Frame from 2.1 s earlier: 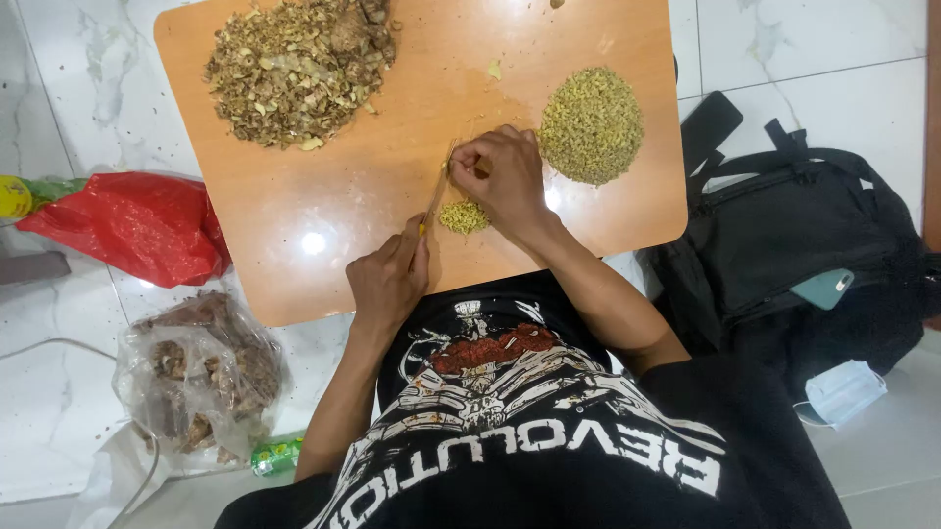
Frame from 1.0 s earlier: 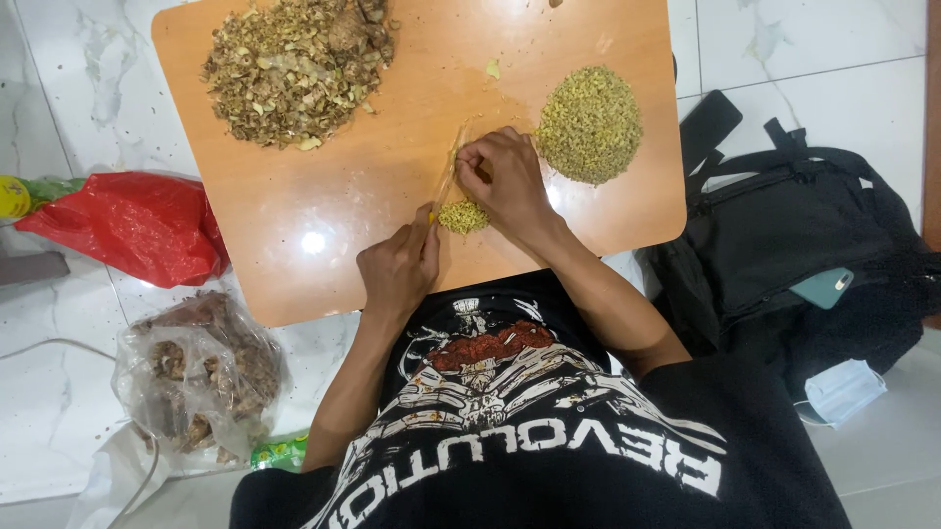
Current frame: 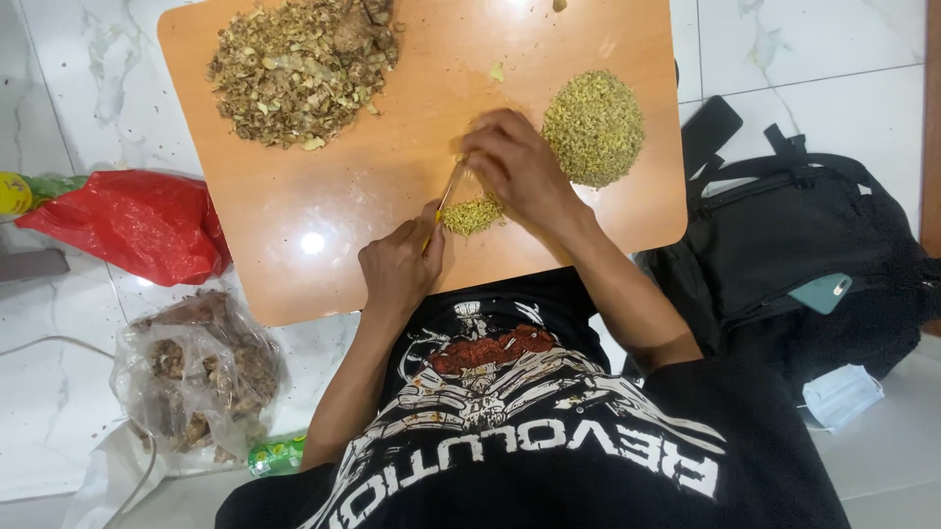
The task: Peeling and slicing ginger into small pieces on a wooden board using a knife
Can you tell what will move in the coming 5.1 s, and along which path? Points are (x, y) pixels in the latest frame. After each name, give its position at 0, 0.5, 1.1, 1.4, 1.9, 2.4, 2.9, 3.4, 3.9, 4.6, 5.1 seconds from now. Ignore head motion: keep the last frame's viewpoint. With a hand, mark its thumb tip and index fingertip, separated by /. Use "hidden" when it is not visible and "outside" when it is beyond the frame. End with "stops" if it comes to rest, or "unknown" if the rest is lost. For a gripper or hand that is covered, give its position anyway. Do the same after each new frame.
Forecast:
yellow-handled knife: (448, 193) (396, 227) (426, 201) (433, 203) (439, 200) (443, 197) stops
left hand: (438, 223)/(436, 213) (382, 253)/(379, 251) (419, 230)/(418, 211) (426, 230)/(426, 214) (434, 233)/(433, 213) stops
right hand: (465, 161)/(455, 153) (449, 164)/(451, 166) (469, 152)/(457, 144) (460, 167)/(458, 160) (458, 166)/(458, 164) (464, 166)/(461, 161) (466, 161)/(466, 157) (465, 161)/(465, 162) stops

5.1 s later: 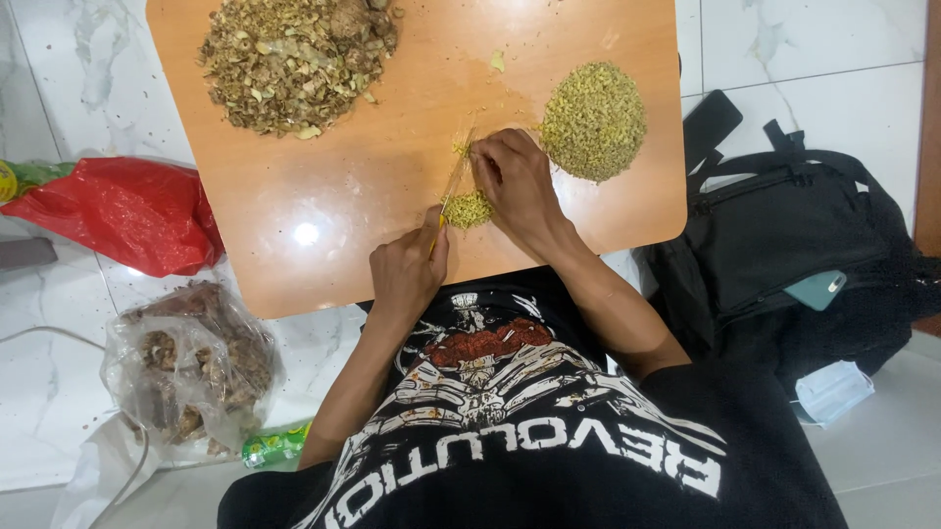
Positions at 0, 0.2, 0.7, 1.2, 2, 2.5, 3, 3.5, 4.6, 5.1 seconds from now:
yellow-handled knife: (450, 191) (440, 204) (430, 203) (397, 185) (435, 187) (436, 189) (443, 186) (419, 192) (433, 195) (436, 191)
pale peeled ginger slice: (497, 60) (497, 60) (502, 59) (453, 131) (450, 141) stops
left hand: (440, 229)/(440, 208) (433, 233)/(435, 215) (377, 234)/(400, 217) (390, 220)/(390, 201) (430, 229)/(430, 208) (430, 229)/(430, 207) (435, 223)/(435, 203) (424, 228)/(422, 209) (429, 227)/(430, 213) (431, 224)/(432, 207)
right hand: (476, 157)/(474, 157) (482, 157)/(470, 157) (531, 88)/(510, 67) (458, 141)/(447, 138) (457, 151)/(450, 144) (458, 149)/(456, 144) (462, 151)/(462, 148) (470, 140)/(458, 143) (456, 152)/(454, 145) (459, 153)/(457, 148)

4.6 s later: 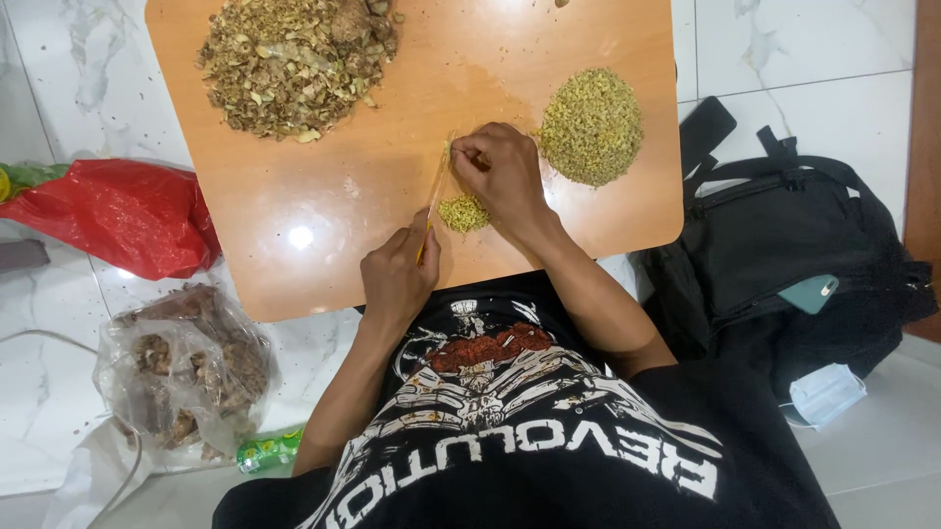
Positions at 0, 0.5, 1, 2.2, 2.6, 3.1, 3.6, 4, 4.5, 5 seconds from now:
yellow-handled knife: (432, 200) (436, 196) (437, 197) (394, 187) (420, 187) (433, 186) (438, 183) (445, 173) stops
pale peeled ginger slice: (447, 148) (449, 147) (451, 145) (468, 149) hidden hidden hidden hidden hidden hidden
small brownish ginger slice: (560, 3) (560, 3) hidden hidden (453, 139) (456, 141) stops
left hand: (429, 231)/(429, 217) (431, 229)/(431, 212) (433, 227)/(433, 209) (387, 231)/(384, 198) (410, 234)/(411, 207) (419, 232)/(423, 205) (427, 227)/(427, 206) (435, 212)/(435, 189) (436, 210)/(434, 191) (439, 208)/(437, 184)
right hand: (455, 157)/(453, 150) (459, 158)/(457, 153) (462, 156)/(460, 152) (503, 72)/(483, 83) (457, 147)/(452, 137) (464, 145)/(460, 138) (464, 144)/(459, 136) (466, 145)/(459, 137) (467, 147)/(460, 139) (467, 149)/(464, 144)

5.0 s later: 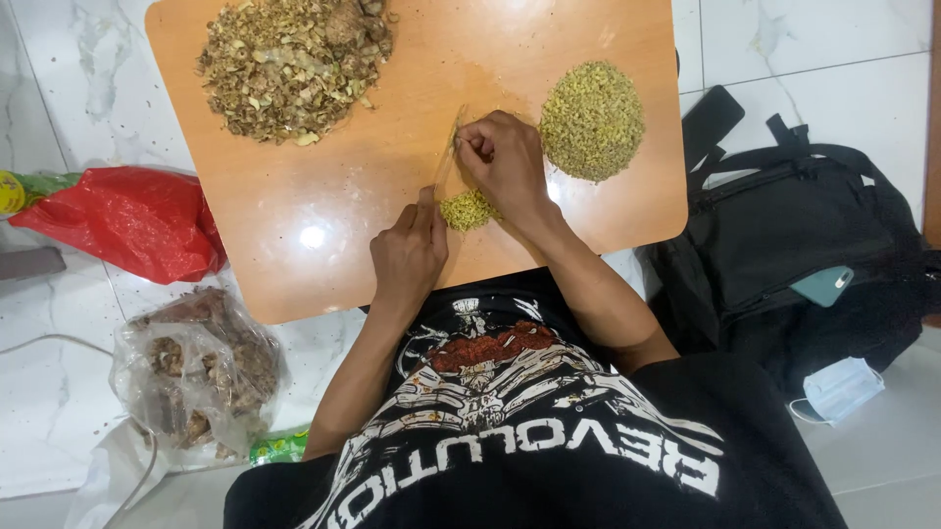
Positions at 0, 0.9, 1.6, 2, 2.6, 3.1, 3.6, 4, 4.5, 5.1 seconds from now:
yellow-handled knife: (443, 168) (416, 190) (383, 205) (416, 192) (414, 190) (433, 189) (439, 186) (430, 200) (427, 212) (422, 232)
left hand: (435, 208)/(432, 184) (405, 221)/(412, 205) (371, 238)/(373, 230) (409, 221)/(411, 202) (408, 219)/(406, 200) (426, 217)/(426, 198) (430, 219)/(432, 203) (422, 232)/(424, 216) (393, 239)/(398, 229) (395, 260)/(398, 244)
right hand: (462, 147)/(459, 142) (461, 133)/(444, 124) (449, 155)/(444, 152) (457, 151)/(452, 141) (454, 153)/(451, 154) (465, 152)/(458, 147) (468, 153)/(464, 146) (479, 158)/(464, 156) (517, 153)/(492, 146) (500, 199)/(483, 194)

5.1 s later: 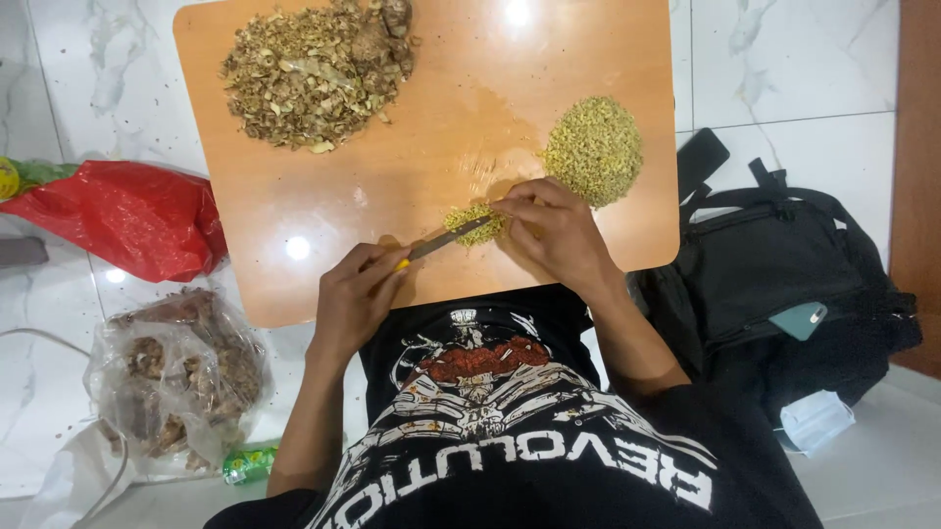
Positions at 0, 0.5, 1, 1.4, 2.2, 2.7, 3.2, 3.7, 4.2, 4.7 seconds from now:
yellow-handled knife: (434, 244) (405, 252) (406, 245) (331, 141) (298, 98) (298, 91) (312, 95) (318, 99) (343, 106) (336, 98)
unpeeled ginger knob: (396, 16) (396, 16) (396, 16) (396, 16) (396, 16) (394, 15) (392, 13) (402, 8) (413, 40) hidden
left hand: (406, 269)/(411, 253) (366, 275)/(370, 263) (395, 271)/(396, 259) (329, 185)/(333, 175) (330, 123)/(334, 128) (340, 124)/(333, 120) (354, 132)/(352, 134) (345, 131)/(346, 115) (362, 137)/(363, 122) (376, 119)/(354, 106)
right hand: (512, 217)/(497, 211) (474, 229)/(474, 234) (508, 213)/(503, 193) (484, 219)/(490, 226) (439, 112)/(417, 93) (412, 52)/(356, 43) outside (414, 37)/outside (412, 57)/(414, 16) (397, 83)/(367, 74)

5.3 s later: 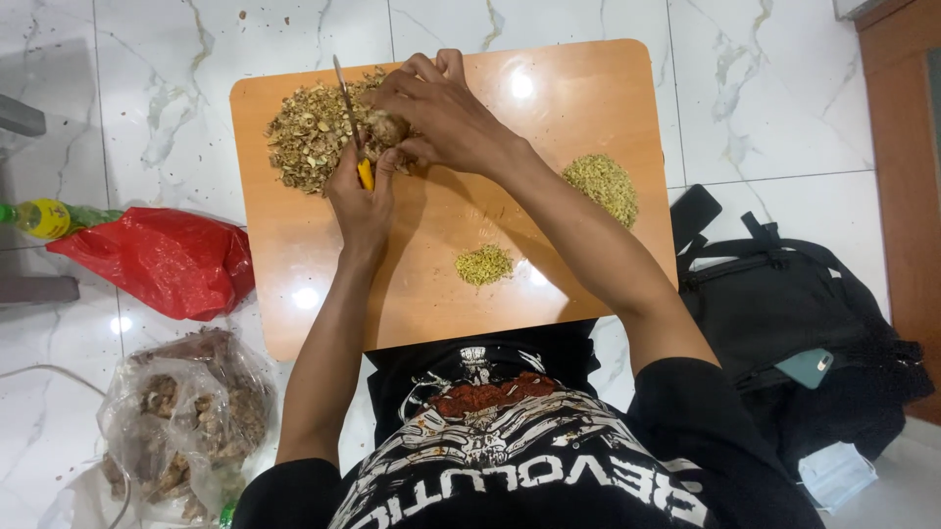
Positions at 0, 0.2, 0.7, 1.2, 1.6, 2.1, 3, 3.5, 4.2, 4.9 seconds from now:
yellow-handled knife: (356, 135) (359, 137) (359, 111) (323, 121) (297, 120) (291, 122) (289, 133) (442, 164) (445, 157) (435, 143)
small ginger nub with cut end: hidden hidden hidden hidden (343, 135) (344, 134) (403, 135) (434, 154) (437, 157) (435, 168)
left hand: (394, 149)/(383, 151) (378, 149)/(361, 125) (370, 136)/(365, 128) (350, 131)/(342, 123) (347, 138)/(310, 107) (349, 136)/(331, 124) (320, 151)/(281, 113) (428, 191)/(425, 149) (431, 188)/(429, 152) (428, 188)/(427, 159)
right hand: (405, 142)/(361, 100) (394, 151)/(371, 123) (389, 117)/(372, 112) (387, 136)/(371, 99) (368, 113)/(376, 110) (346, 104)/(334, 97) (404, 143)/(398, 112) (441, 168)/(435, 141) stops

